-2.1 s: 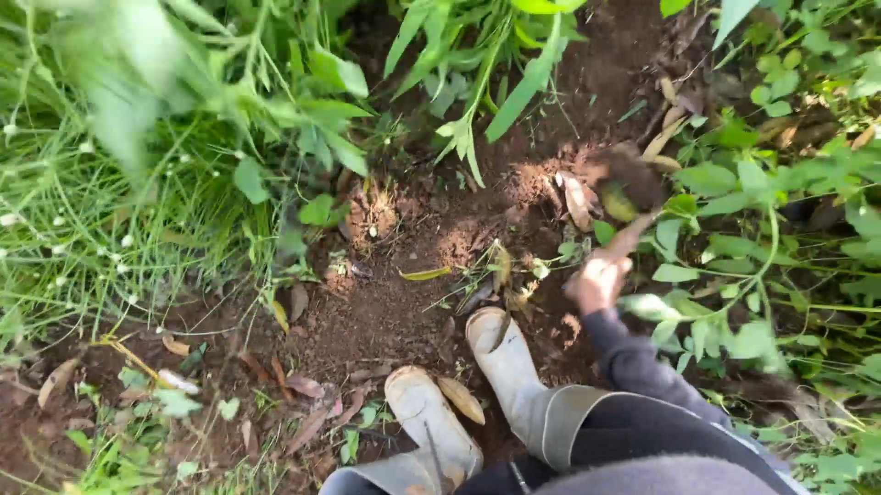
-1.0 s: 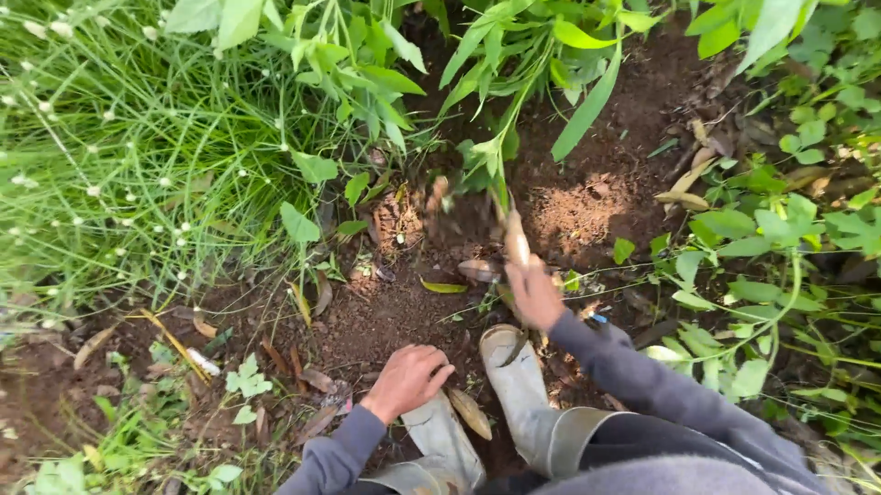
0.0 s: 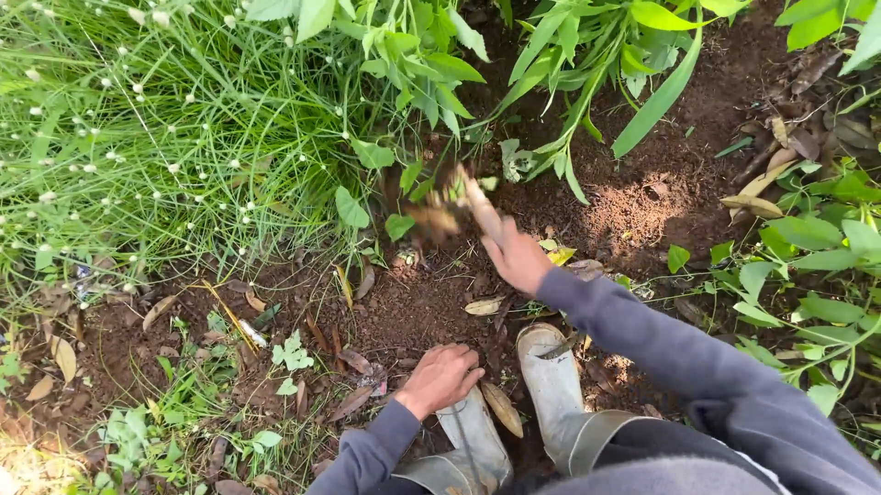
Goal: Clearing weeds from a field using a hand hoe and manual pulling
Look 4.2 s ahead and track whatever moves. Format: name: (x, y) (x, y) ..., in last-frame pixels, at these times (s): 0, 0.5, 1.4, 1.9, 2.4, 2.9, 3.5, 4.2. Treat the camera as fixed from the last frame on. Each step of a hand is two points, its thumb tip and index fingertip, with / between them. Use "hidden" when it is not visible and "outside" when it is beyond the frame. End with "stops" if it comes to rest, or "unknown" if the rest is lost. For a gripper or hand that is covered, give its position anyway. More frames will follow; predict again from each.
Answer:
hand hoe with wooden handle: (471, 193) (523, 122) (395, 206) (491, 260) (728, 239) (715, 235) (671, 202) (578, 249)
bunch of dry brown and yellow leaves: (564, 261) (564, 261) (564, 261) (523, 259) (569, 259) (457, 311) (316, 418) hidden
left hand: (480, 371)/(472, 366) (480, 375)/(465, 380) (481, 393)/(462, 396) (473, 408)/(456, 411) (559, 310)/(545, 245) (477, 313)/(486, 290) (324, 454)/(325, 433) (493, 350)/(479, 354)
right hand: (488, 240)/(485, 212) (520, 166)/(528, 164) (423, 259)/(438, 240) (531, 288)/(538, 269) (687, 290)/(701, 288) (686, 285)/(695, 292) (650, 237)/(634, 253) (585, 297)/(598, 293)

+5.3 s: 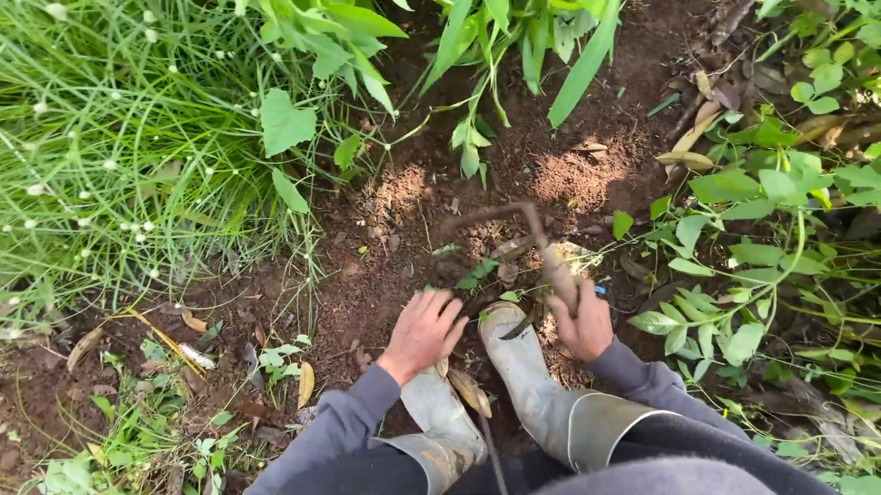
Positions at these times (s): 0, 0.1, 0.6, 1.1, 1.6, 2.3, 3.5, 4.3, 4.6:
hand hoe with wooden handle: (545, 247) (582, 222) (619, 209) (628, 210) (585, 295) (653, 271) (649, 188) (604, 146) (610, 121)
left hand: (467, 319)/(460, 305) (476, 305)/(479, 272) (455, 315)/(467, 288) (282, 460)/(286, 421) (408, 324)/(399, 304) (406, 322)/(403, 311) (452, 321)/(459, 281) (405, 358)/(389, 373) (457, 381)/(447, 385)
right hand: (554, 299)/(570, 282) (576, 279)/(588, 268) (599, 268)/(604, 267) (611, 251)/(602, 259) (581, 335)/(582, 350) (668, 305)/(694, 286) (632, 229)/(622, 253) (583, 196)/(578, 210) (587, 175)/(586, 171)

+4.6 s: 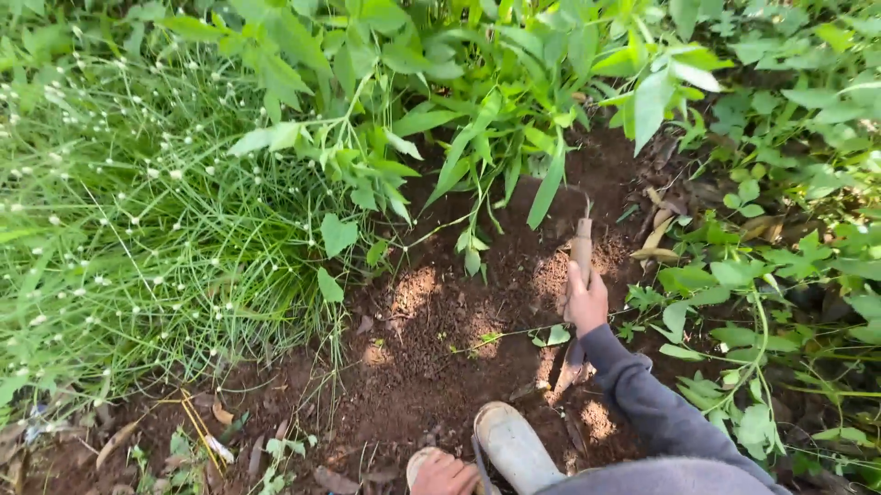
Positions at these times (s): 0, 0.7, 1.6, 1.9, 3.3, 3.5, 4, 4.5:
hand hoe with wooden handle: (584, 224) (580, 292) (333, 284) (461, 300) (412, 275) (420, 221) (380, 336) (390, 167)
clump of thin grass with white flower heads: (289, 296) (289, 296) (262, 312) (325, 301) (303, 326) (307, 311) (320, 332) (221, 337)
left hand: (476, 471)/(465, 476) (467, 445)/(464, 439) (456, 441)/(449, 440) (459, 442)/(454, 437) (450, 433)/(444, 447) (453, 438)/(446, 450) (451, 440)/(445, 447) (449, 441)/(445, 443)
right hand: (572, 265)/(572, 264) (559, 324)/(566, 330) (358, 308)/(328, 274) (477, 338)/(485, 322) (419, 310)/(420, 315) (417, 257)/(427, 276) (394, 362)/(408, 373) (406, 221)/(392, 231)

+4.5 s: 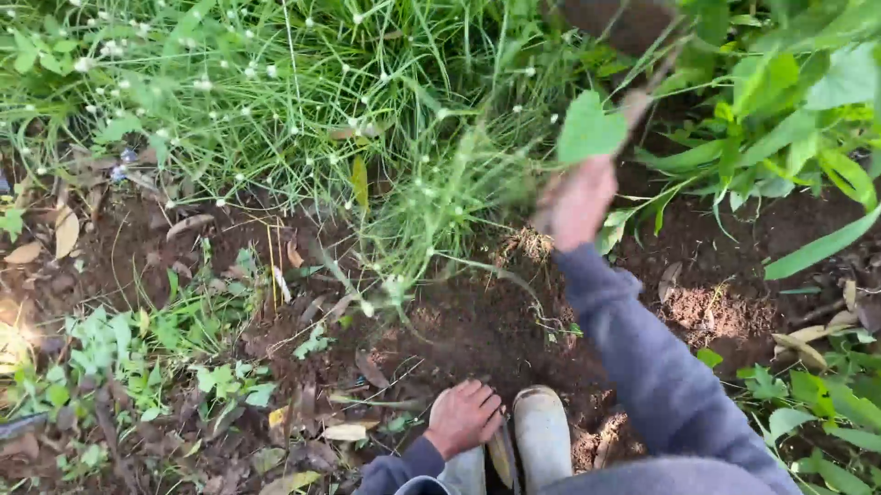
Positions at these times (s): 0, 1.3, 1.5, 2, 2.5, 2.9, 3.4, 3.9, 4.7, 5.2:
hand hoe with wooden handle: (633, 104) (564, 185) (670, 70) (517, 179) (689, 87) (489, 175) (577, 235) (518, 222) (558, 253) (667, 166)
clump of thin grass with white flower heads: (434, 220) (434, 220) (434, 220) (425, 244) (423, 318) stops
left hand: (503, 405)/(495, 402) (497, 410)/(491, 402) (500, 398)/(490, 400) (495, 407)/(491, 401) (496, 401)/(488, 403) (482, 407)/(489, 392) (496, 408)/(490, 402) (497, 413)/(492, 414) stops
right hand: (599, 175)/(586, 180) (552, 234)/(553, 227) (633, 135)/(601, 136) (509, 221)/(502, 228) (645, 157)/(626, 167) (484, 205)/(448, 222) (566, 270)/(558, 283) (520, 279)/(515, 290) (556, 281)/(542, 313) (635, 224)/(605, 233)

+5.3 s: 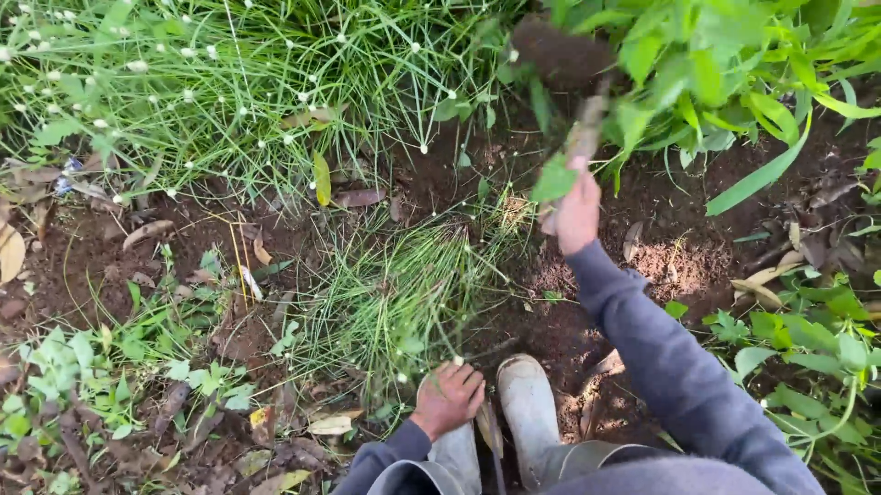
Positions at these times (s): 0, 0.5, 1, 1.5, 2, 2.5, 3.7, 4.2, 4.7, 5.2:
hand hoe with wooden handle: (592, 110) (528, 252) (424, 158) (461, 234) (302, 129) (448, 220) (616, 219) (607, 223) (583, 237) (547, 282)
clump of thin grass with white flower heads: (406, 292) (406, 292) (406, 292) (406, 292) (406, 292) (406, 292) (269, 396) outside stops
left hand: (484, 387)/(481, 376) (483, 387)/(480, 382) (485, 386)/(478, 384) (483, 390)/(482, 382) (442, 423)/(442, 415) (462, 415)/(461, 405) (357, 332)/(365, 341) outside (459, 339)/(450, 327) (515, 309)/(498, 299)
right hand: (568, 178)/(548, 175) (537, 284)/(546, 283) (437, 202)/(434, 218) (526, 255)/(525, 237) (325, 158)/(356, 182) (482, 252)/(470, 224) (609, 258)/(602, 277) (605, 264)/(593, 284) (563, 273)/(544, 277) (481, 413)/(483, 403)

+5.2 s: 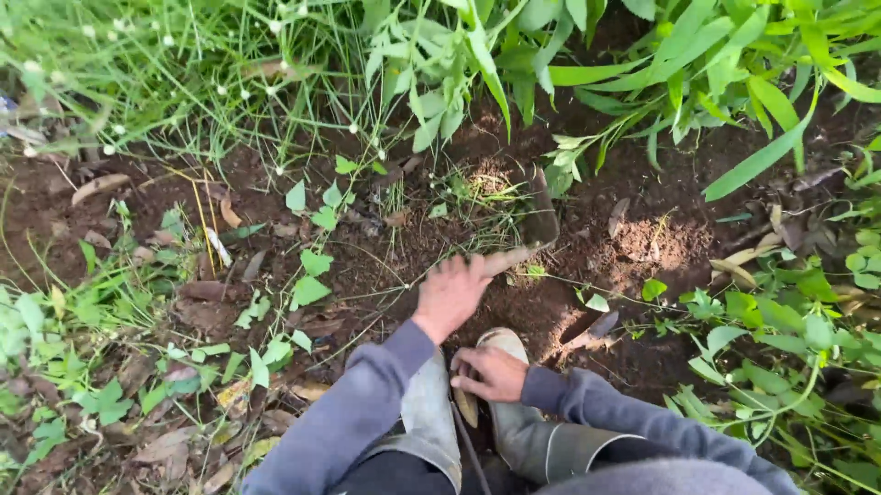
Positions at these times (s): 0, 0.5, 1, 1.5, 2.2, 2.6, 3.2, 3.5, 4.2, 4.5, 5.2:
hand hoe with wooden handle: (524, 252) (300, 385) (518, 199) (335, 321) (438, 210) (371, 233) (353, 260) (426, 216) (428, 203) (437, 235) (388, 230)
left hand: (491, 278)/(474, 267) (294, 419)/(268, 426) (492, 230)/(479, 212) (331, 362)/(304, 361) (424, 249)/(400, 238) (358, 272)/(329, 261) (340, 312)/(327, 327) (417, 248)/(386, 252) (421, 246)/(386, 248) (435, 267)/(395, 279) (390, 271)/(359, 286)
right hand: (451, 379)/(453, 369) (453, 371)/(466, 366) (456, 365)/(469, 365) stops

